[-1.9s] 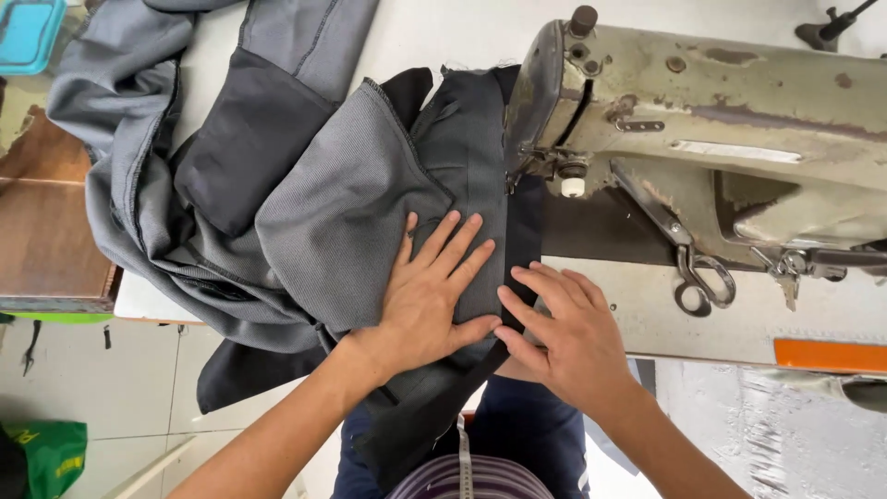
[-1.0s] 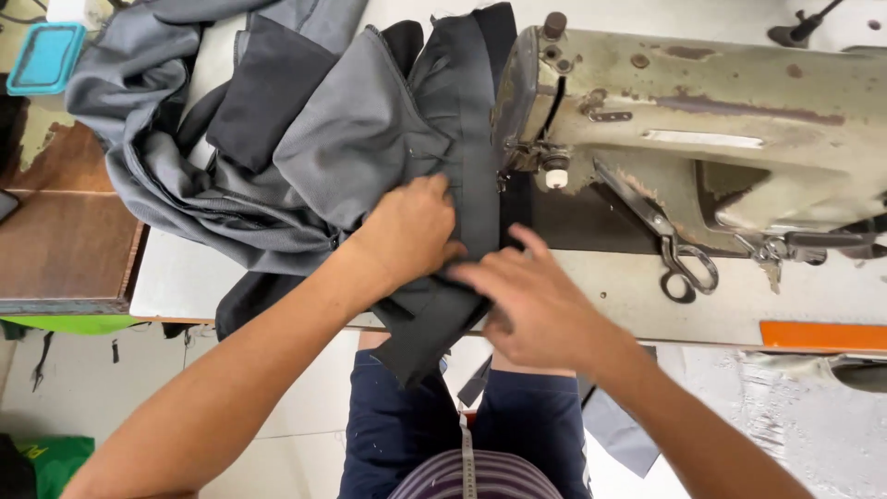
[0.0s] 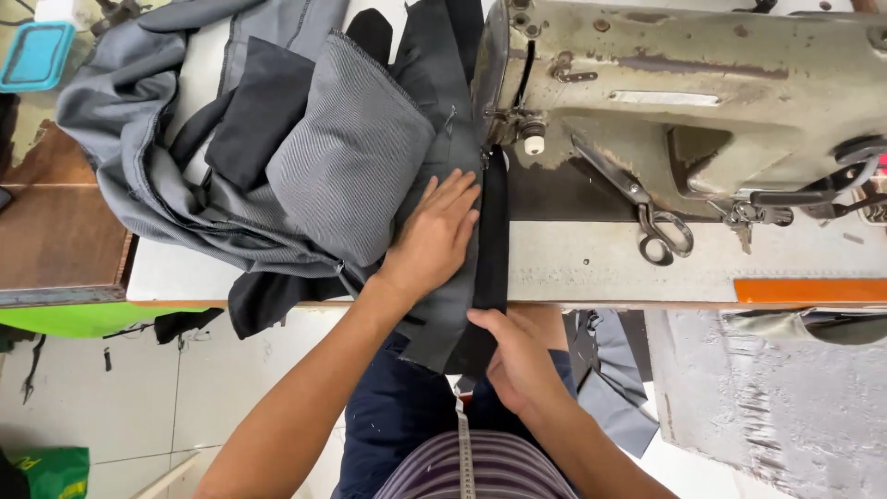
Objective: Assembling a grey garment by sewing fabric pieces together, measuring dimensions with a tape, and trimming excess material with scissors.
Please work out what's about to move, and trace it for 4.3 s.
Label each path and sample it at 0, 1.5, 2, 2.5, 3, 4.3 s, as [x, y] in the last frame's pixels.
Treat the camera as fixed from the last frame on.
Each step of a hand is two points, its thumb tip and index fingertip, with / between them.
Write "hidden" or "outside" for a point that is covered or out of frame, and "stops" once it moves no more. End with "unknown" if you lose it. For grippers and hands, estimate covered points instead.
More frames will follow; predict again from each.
grey trousers with black lining: [305, 166] [313, 134] [308, 107] [309, 133] [303, 130] [315, 98]
left hand: [472, 212]/[479, 185] [474, 221]/[469, 171] [476, 193]/[469, 147] [451, 307]/[455, 273] [478, 279]/[472, 282] [474, 232]/[470, 160]
right hand: [470, 309]/[458, 305] [472, 278]/[477, 241] [474, 236]/[471, 201] [490, 301]/[474, 266] [495, 241]/[480, 239] [487, 278]/[490, 236]

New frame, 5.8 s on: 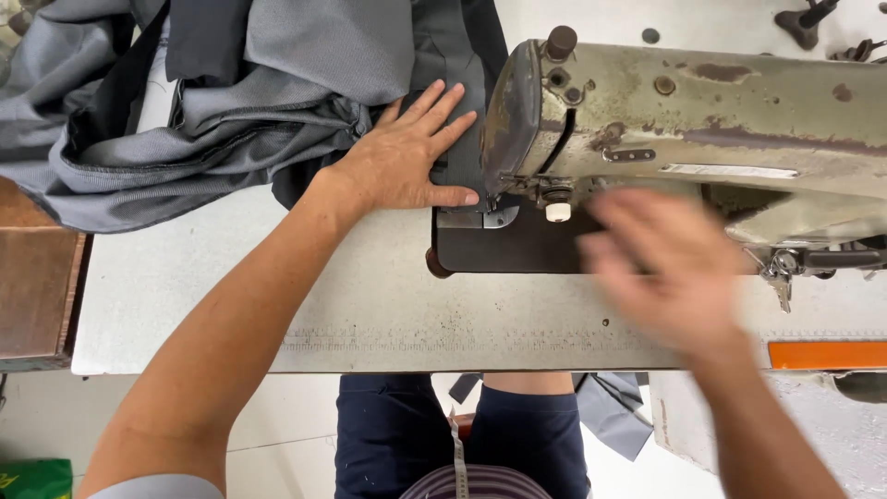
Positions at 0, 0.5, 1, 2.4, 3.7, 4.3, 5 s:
grey trousers with black lining: [256, 90] [263, 77] [133, 185] [190, 347] [427, 419] [446, 429] [403, 371]
metal tailor's scissors: [669, 252] [669, 252] [668, 258] [659, 270] [671, 263] stops
left hand: [478, 199]/[474, 112] [489, 128]/[510, 67] [368, 153]/[342, 99] [306, 282]/[298, 216] outside/[368, 443] [360, 464]/[352, 426] [474, 276]/[444, 262]

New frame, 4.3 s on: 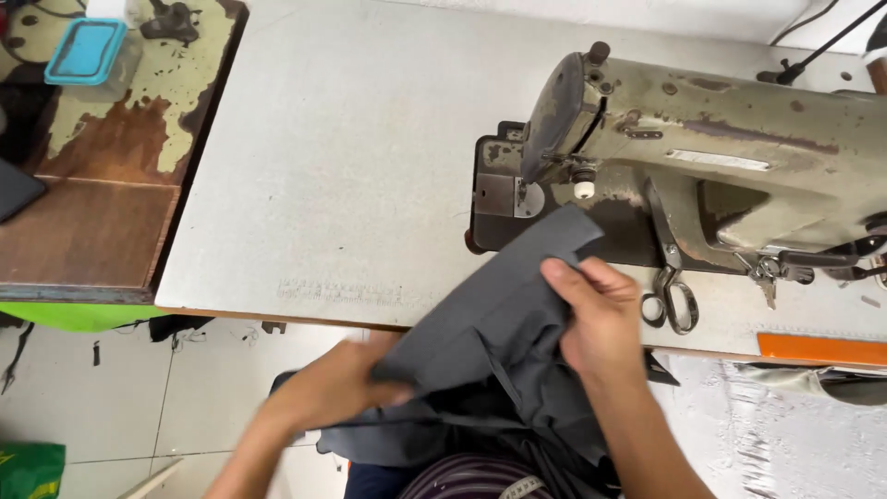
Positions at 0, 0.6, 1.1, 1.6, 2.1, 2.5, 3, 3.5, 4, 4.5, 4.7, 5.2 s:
grey trousers with black lining: [478, 367] [442, 317] [537, 336] [531, 327] [433, 326] [427, 331] [428, 329] [433, 334] [427, 326] [432, 320] stops
left hand: [403, 389]/[393, 364] [508, 243]/[483, 231] [505, 245]/[494, 257] [502, 245]/[491, 253] [495, 228]/[491, 242] [502, 227]/[493, 241] [504, 235]/[499, 238] [503, 239]/[505, 246] [506, 210]/[518, 213] [508, 218]/[526, 220] stops
right hand: [555, 275]/[557, 272] [508, 235]/[508, 249] [862, 336]/[854, 324] [854, 279]/[853, 276] [512, 235]/[506, 239] [506, 230]/[506, 230] [519, 233]/[518, 236] [519, 232]/[516, 237] [524, 226]/[520, 230] [520, 232]/[518, 233] stops

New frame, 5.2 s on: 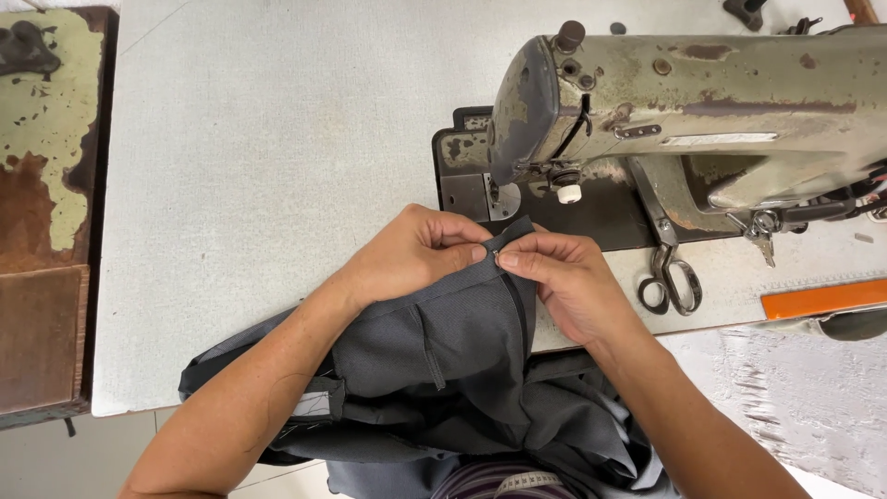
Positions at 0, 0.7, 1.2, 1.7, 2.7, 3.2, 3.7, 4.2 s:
small metal fastener bar: [496, 256] [497, 257] hidden hidden [481, 268] [480, 269] [485, 267] [490, 265]
left hand: [484, 253]/[503, 248] [486, 259]/[502, 255] [481, 260]/[498, 257] [476, 263]/[491, 254] [474, 253]/[494, 250] [472, 252]/[494, 248] [475, 255]/[483, 264] [473, 231]/[474, 265]
right hand: [506, 259]/[503, 259] [503, 264]/[502, 268] [489, 268]/[490, 271] [488, 262]/[488, 266] [490, 280]/[485, 268] [485, 270]/[480, 261] [492, 273]/[499, 305] [488, 274]/[498, 292]

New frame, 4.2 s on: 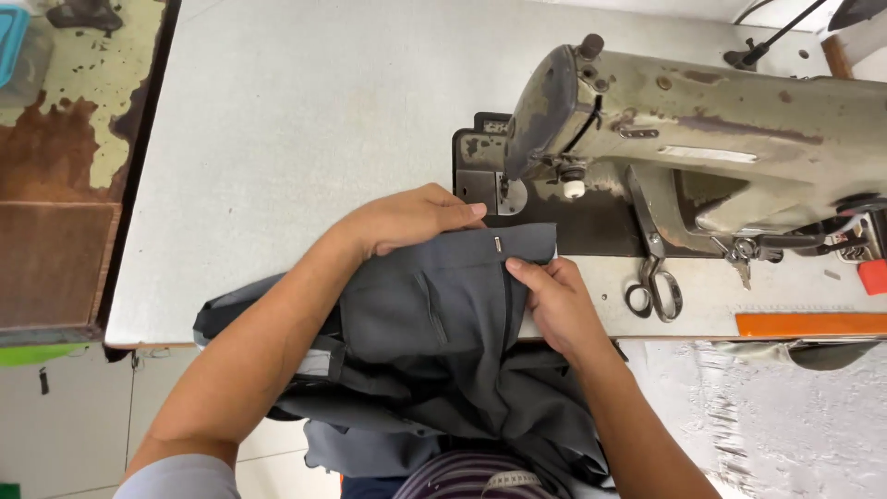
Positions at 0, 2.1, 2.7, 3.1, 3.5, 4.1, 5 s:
grey trousers with black lining: [423, 353] [286, 196] [300, 206] [414, 169] [413, 174] [289, 211] [273, 224]
small metal backing plate: [832, 273] [832, 273] [832, 273] [832, 273] hidden hidden [445, 290]
left hand: [488, 208]/[482, 244] [436, 285]/[439, 285] [439, 334]/[441, 302] [471, 346]/[459, 305] [454, 331]/[460, 305] [454, 346]/[447, 306] [441, 336]/[433, 305]
right hand: [495, 253]/[501, 271] [497, 108]/[484, 16] [457, 351]/[445, 303] [621, 326]/[654, 280] [827, 292]/[834, 279] [624, 329]/[623, 327] [442, 285]/[438, 283]

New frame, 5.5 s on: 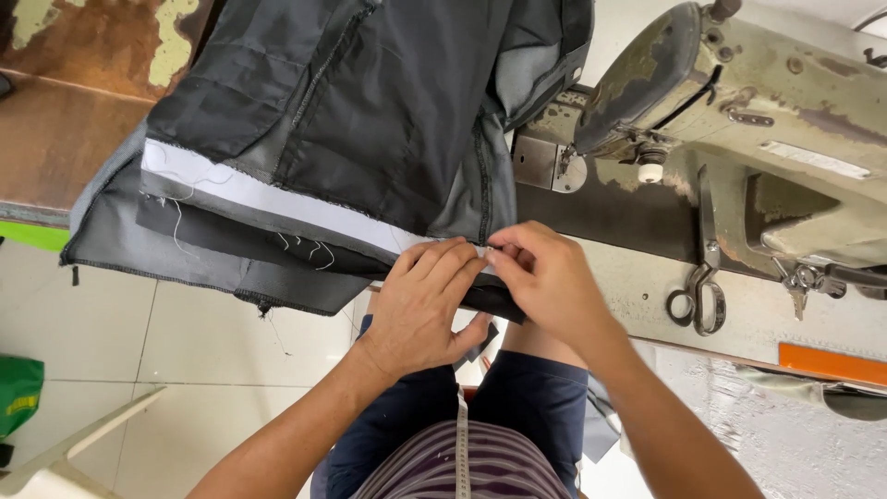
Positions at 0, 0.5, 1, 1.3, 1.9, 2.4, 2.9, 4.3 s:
metal tailor's scissors: [710, 255] [686, 269] [550, 221] [526, 241] [536, 248] [580, 286] [521, 268] [538, 264]
left hand: [488, 308]/[485, 259] [517, 281]/[481, 277] [490, 267]/[477, 276] [485, 269]/[476, 277] [485, 271]/[469, 285] [491, 247]/[480, 235] [482, 259]/[470, 251] [481, 257]/[462, 249]
right hand: [495, 256]/[492, 243] [688, 292]/[678, 262] [535, 231]/[541, 233] [522, 259]/[538, 253] [531, 258]/[543, 251] [549, 295]/[569, 300] [511, 279]/[521, 272] [512, 268]/[529, 266]

